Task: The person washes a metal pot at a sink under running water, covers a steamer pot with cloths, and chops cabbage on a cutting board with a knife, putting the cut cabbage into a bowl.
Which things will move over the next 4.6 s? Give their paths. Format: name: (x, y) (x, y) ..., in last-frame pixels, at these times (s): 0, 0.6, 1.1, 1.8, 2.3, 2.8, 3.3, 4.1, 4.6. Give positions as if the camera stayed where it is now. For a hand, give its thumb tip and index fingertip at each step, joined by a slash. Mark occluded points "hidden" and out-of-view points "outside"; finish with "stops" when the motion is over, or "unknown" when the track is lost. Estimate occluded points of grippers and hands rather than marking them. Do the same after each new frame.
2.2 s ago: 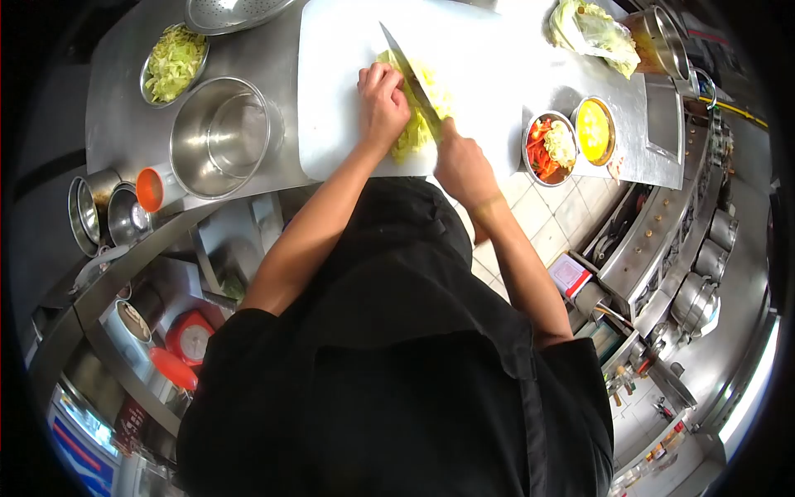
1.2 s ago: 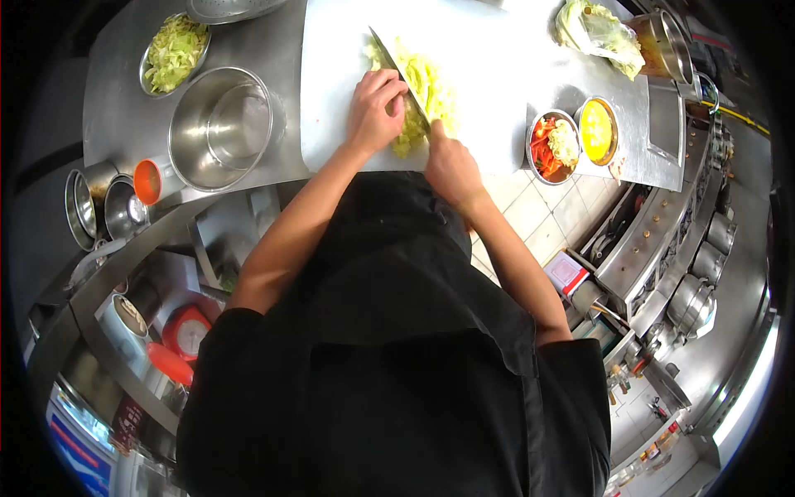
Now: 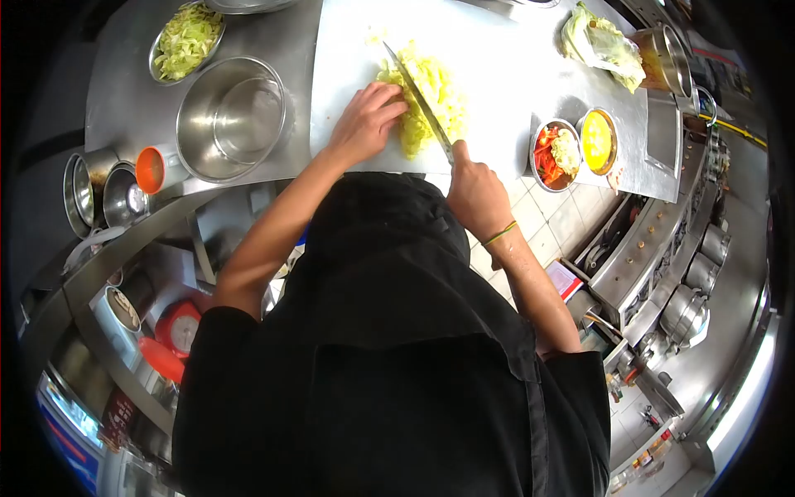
chef's knife with orange handle: (439, 130) (418, 119) (415, 111) (403, 115) (407, 120) (390, 112) (423, 107) (406, 98) (465, 127)
batch of shredded cabbage: (425, 102) (418, 97) (419, 95) (412, 93) (418, 97) (415, 93) (408, 101) (412, 94) (438, 108)
left hand: (392, 118)/(405, 108) (392, 115)/(403, 106) (390, 114)/(398, 109) (377, 119)/(386, 114) (358, 98)/(375, 85) (359, 107)/(372, 97) (364, 76)/(383, 62) (365, 67)/(382, 57) (434, 71)/(424, 46)
right hand: (462, 180)/(462, 159) (439, 166)/(439, 147) (437, 155)/(436, 133) (417, 165)/(419, 142) (419, 153)/(425, 138) (407, 149)/(411, 136) (439, 154)/(441, 131) (417, 137)/(419, 120) (469, 162)/(477, 136)

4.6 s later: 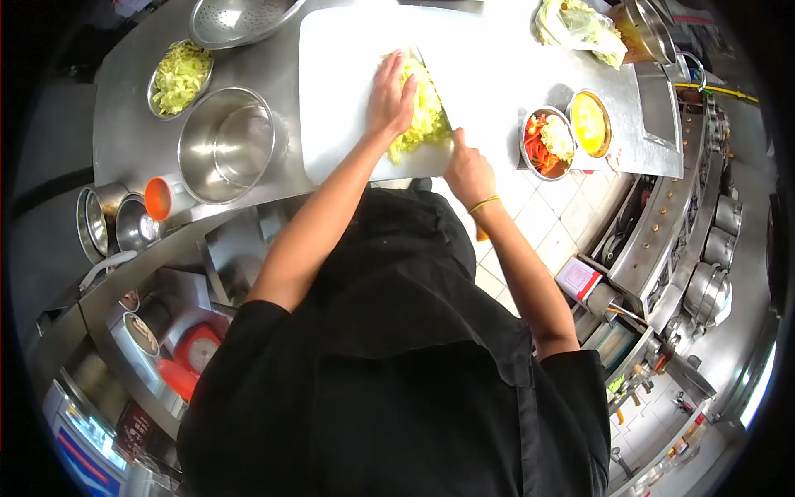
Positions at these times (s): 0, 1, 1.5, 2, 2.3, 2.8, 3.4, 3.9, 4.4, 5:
chef's knife with orange handle: (450, 127) (494, 113) (504, 115) (496, 112) (472, 135) (459, 158) (435, 127) (256, 160) (283, 151) (452, 81)
batch of shredded cabbage: (420, 112) (411, 102) (411, 102) (411, 102) (419, 109) (432, 112) (404, 76) (202, 140) (241, 143) (241, 143)
left hand: (409, 77)/(397, 55) (489, 146)/(479, 89) (490, 146)/(515, 102) (370, 81)/(353, 53) (407, 73)/(406, 51) (450, 107)/(427, 66) (418, 77)/(408, 57) (206, 126)/(192, 117) (206, 138)/(202, 117) (223, 113)/(220, 76)
right hand: (458, 160)/(463, 134) (515, 138)/(500, 128) (535, 137)/(537, 115) (514, 156)/(509, 123) (491, 174)/(488, 142) (462, 181)/(459, 171) (440, 159)/(440, 149) (275, 180)/(265, 159) (281, 164)/(277, 144) (473, 121)/(460, 91)

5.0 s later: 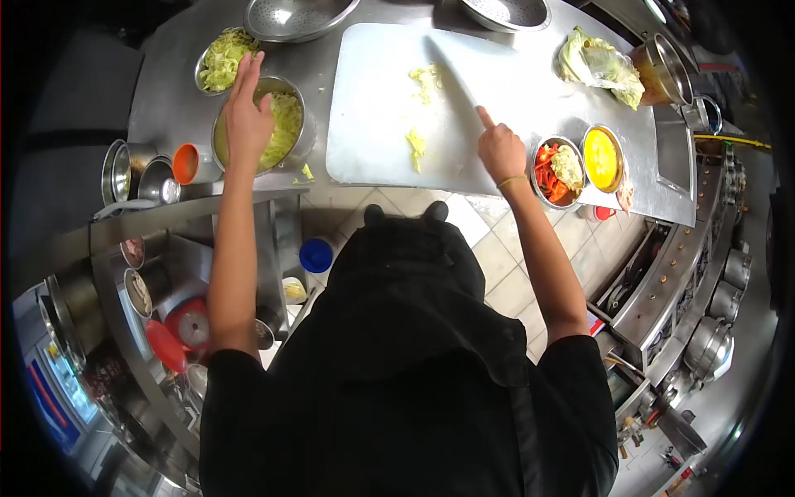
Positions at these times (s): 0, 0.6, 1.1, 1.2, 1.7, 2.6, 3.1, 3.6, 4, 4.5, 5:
chef's knife with orange handle: (472, 102) (495, 209) (317, 165) (285, 179) (444, 112) (470, 124) (470, 124) (449, 101) (499, 148) (485, 129) (489, 140)
cabbage head piece: (593, 63) (593, 63) (593, 63) (593, 63) (593, 63) (609, 68) (645, 101) (398, 96) (436, 93) (452, 95) (447, 91)
left hand: (264, 91)/(268, 59) (419, 136)/(423, 120) (278, 100)/(266, 77) (227, 100)/(221, 82) (243, 98)/(244, 73) (423, 239)/(413, 205) (588, 183)/(539, 101) (409, 98)/(383, 61) (429, 77)/(427, 61) (440, 88)/(441, 72) (437, 87)/(440, 73)
right hand: (487, 140)/(478, 112) (497, 238)/(492, 230) (345, 209)/(342, 191) (322, 218)/(320, 197) (465, 153)/(463, 127) (632, 98)/(640, 82) (656, 134)/(648, 105) (460, 154)/(466, 113) (506, 176)/(509, 166) (509, 161)/(514, 155) (515, 171)/(517, 161)

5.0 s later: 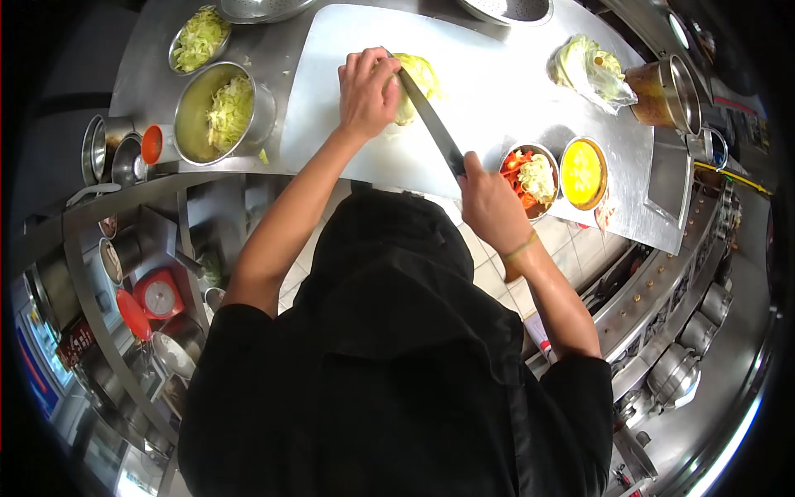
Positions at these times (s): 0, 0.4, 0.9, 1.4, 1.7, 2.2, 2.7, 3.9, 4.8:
chef's knife with orange handle: (445, 143) (412, 124) (457, 164) (488, 196) (472, 187) (447, 146) (434, 133) (434, 143) (472, 145)
cabbage head piece: (402, 87) (400, 86) (426, 81) (415, 124) (420, 130) (419, 127) (388, 102) (411, 112) (412, 126)
cabbage half: hidden hidden (351, 83) (299, 83) stops
left hand: (394, 82)/(399, 66) (389, 81)/(393, 67) (384, 50)/(400, 21) (412, 127)/(410, 90) (430, 128)/(415, 97) (424, 124)/(405, 96) (364, 140)/(389, 114) (422, 115)/(436, 82) (418, 120)/(427, 117)
right hand: (466, 182)/(470, 171) (427, 156)/(429, 140) (476, 204)/(478, 194) (493, 231)/(500, 218) (482, 221)/(489, 210) (456, 187)/(461, 170) (447, 162)/(453, 142) (568, 192)/(584, 184) (478, 190)/(484, 178)

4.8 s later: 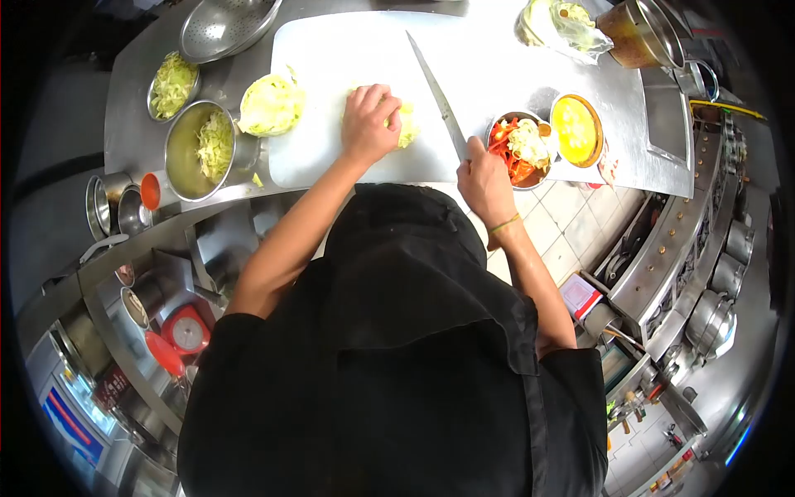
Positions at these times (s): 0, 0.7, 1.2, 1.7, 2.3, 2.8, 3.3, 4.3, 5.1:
chef's knife with orange handle: (452, 124) (434, 143) (417, 139) (402, 124) (417, 147) (397, 124) (392, 117) (403, 144) (399, 145)
left hand: (392, 112)/(398, 107) (389, 110)/(392, 105) (386, 111)/(389, 105) (380, 112)/(383, 103) (377, 113)/(384, 104) (374, 112)/(380, 103) (368, 111)/(371, 100) (364, 119)/(371, 105) (363, 121)/(368, 110)
right hand: (466, 167)/(470, 154) (454, 187)/(454, 166) (436, 180)/(435, 157) (421, 169)/(421, 148) (435, 189)/(434, 168) (418, 167)/(418, 149) (407, 161)/(409, 144) (417, 188)/(417, 163) (410, 189)/(411, 165)

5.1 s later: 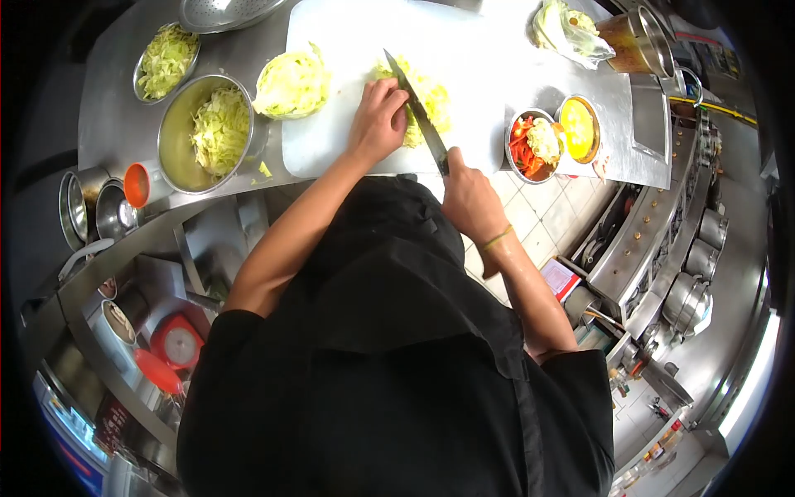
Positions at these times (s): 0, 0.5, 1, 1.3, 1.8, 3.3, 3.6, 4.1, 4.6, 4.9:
chef's knife with orange handle: (432, 137) (412, 118) (412, 114) (411, 120) (413, 117) (450, 131) (429, 113) (435, 118) (442, 134) (424, 118)
cabbage head piece: (416, 106) (418, 103) (415, 102) (413, 101) (415, 101) (440, 101) stops
right hand: (447, 182)/(448, 158) (427, 164)/(429, 142) (428, 162)/(432, 145) (428, 167)/(430, 150) (423, 164)/(428, 149) (465, 176)/(463, 152) (446, 157)/(448, 139) (451, 161)/(451, 139) (460, 183)/(458, 159) (437, 161)/(443, 142)

